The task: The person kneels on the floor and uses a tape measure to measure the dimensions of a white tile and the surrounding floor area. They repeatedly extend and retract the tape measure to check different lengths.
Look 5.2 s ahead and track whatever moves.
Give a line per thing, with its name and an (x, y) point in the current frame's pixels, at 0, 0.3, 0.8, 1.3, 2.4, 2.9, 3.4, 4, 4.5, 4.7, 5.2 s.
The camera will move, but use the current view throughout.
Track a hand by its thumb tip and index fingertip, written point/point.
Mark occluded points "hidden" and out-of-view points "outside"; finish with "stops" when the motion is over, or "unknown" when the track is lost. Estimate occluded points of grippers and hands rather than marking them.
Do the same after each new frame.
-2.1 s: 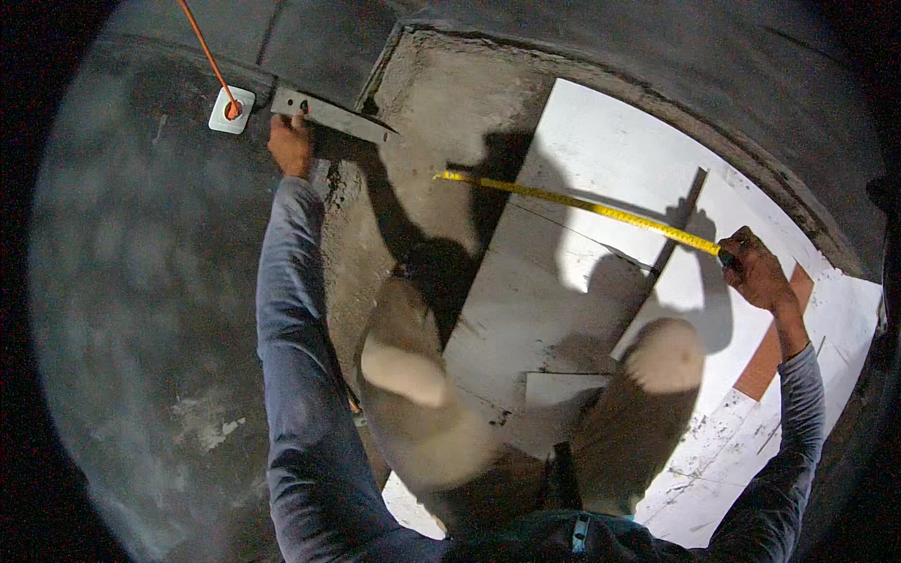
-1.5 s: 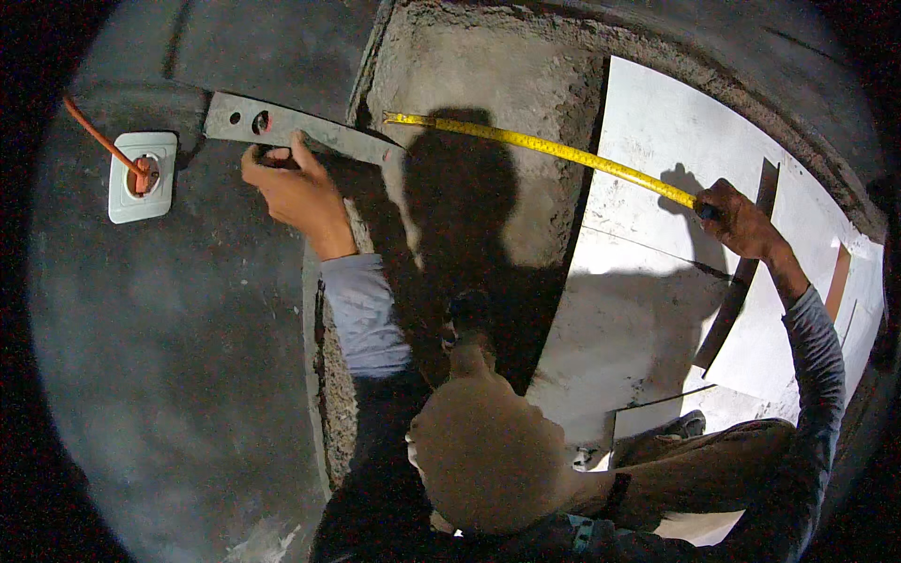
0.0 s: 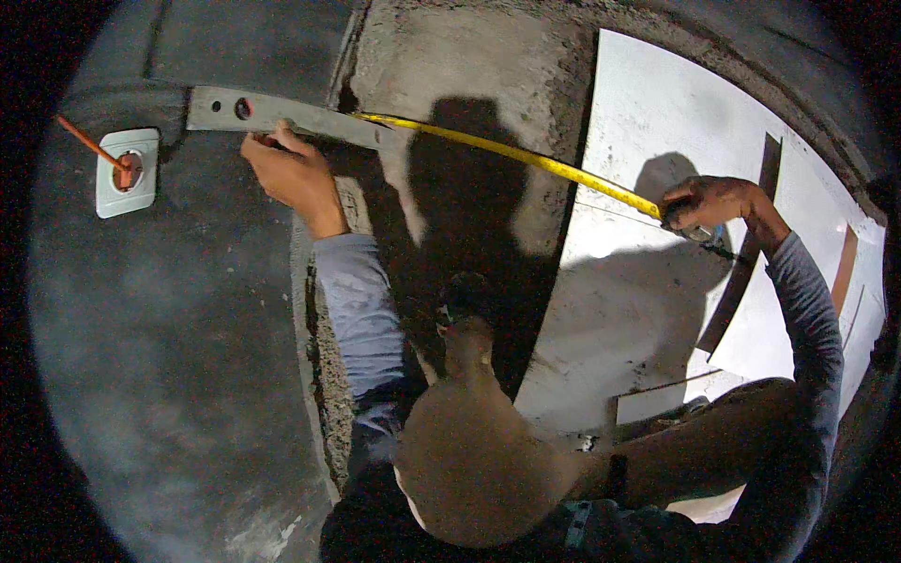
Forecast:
yellow tape measure: (532, 158) (530, 148) (544, 125) (572, 137) (561, 136) (559, 128) (556, 116) (561, 106) stops
left hand: (283, 120)/(259, 130) (284, 120)/(262, 129) (278, 122)/(258, 131) (285, 119)/(267, 133) (277, 139)/(266, 149) (277, 128)/(268, 141) (280, 123)/(269, 139) (279, 123)/(265, 139) (283, 118)/(279, 141) stops
right hand: (675, 228)/(665, 202) (675, 213)/(666, 201) (683, 181)/(673, 162) (715, 199)/(704, 179) (726, 173)/(711, 156) (727, 169)/(711, 148) (726, 164)/(711, 141) (724, 164)/(710, 140) (708, 209)/(696, 188) (707, 218)/(696, 192) (711, 220)/(703, 197)

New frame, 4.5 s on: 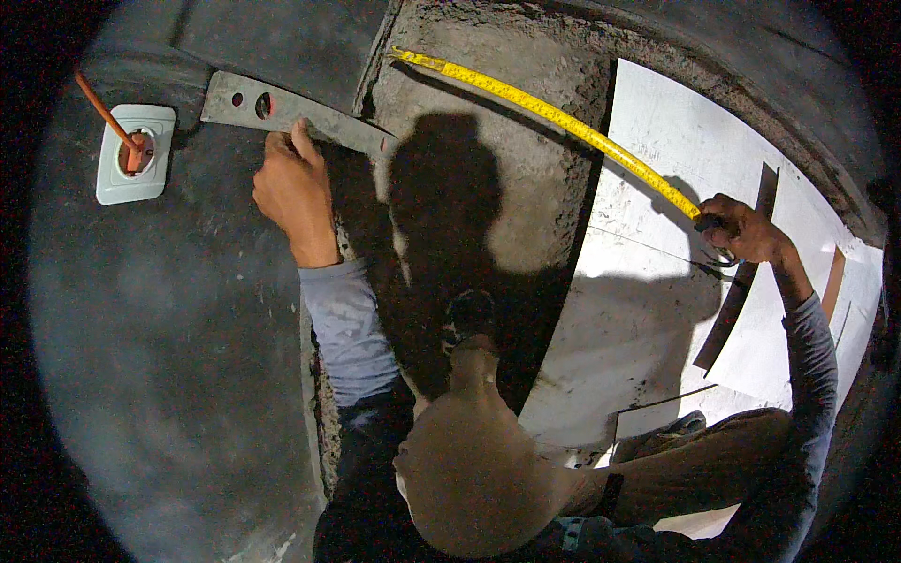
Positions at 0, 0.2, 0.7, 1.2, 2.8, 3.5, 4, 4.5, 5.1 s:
yellow tape measure: (570, 122) (568, 126) (574, 127) (576, 133) (542, 169) (538, 159) (534, 175) (535, 164) (532, 152)
left hand: (301, 119)/(292, 143) (295, 118)/(293, 142) (298, 118)/(290, 142) (288, 116)/(257, 131) (275, 113)/(257, 128) (273, 113)/(257, 128) (273, 111)/(256, 129) (270, 122)/(260, 139) (261, 122)/(250, 135)
right hand: (713, 237)/(701, 216) (711, 245)/(701, 220) (715, 247)/(707, 225) (716, 244)/(706, 223) (677, 243)/(669, 226) (681, 232)/(668, 218) (678, 245)/(669, 231) (678, 231)/(663, 214) (676, 223)/(663, 201)

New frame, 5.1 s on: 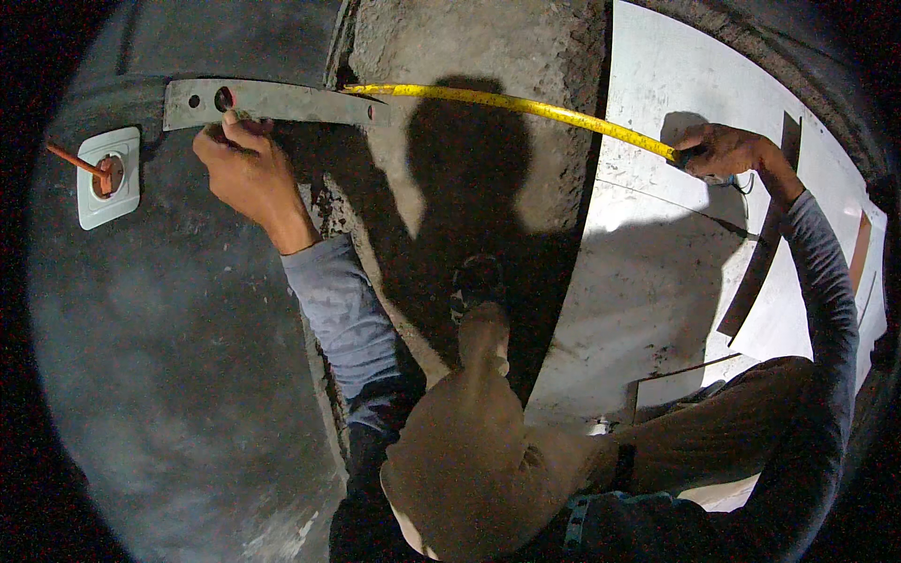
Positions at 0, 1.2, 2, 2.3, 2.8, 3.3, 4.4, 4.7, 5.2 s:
yellow tape measure: (529, 106) (531, 111) (529, 107) (529, 106) (556, 127) (531, 112) (542, 147) (520, 133) (529, 136)
right hand: (692, 174)/(677, 151) (672, 176)/(664, 145) (675, 171)/(667, 140) (690, 173)/(673, 144) (710, 170)/(695, 139) (688, 154)/(677, 123) (676, 197)/(676, 172) (670, 188)/(669, 160) (673, 197)/(674, 168)

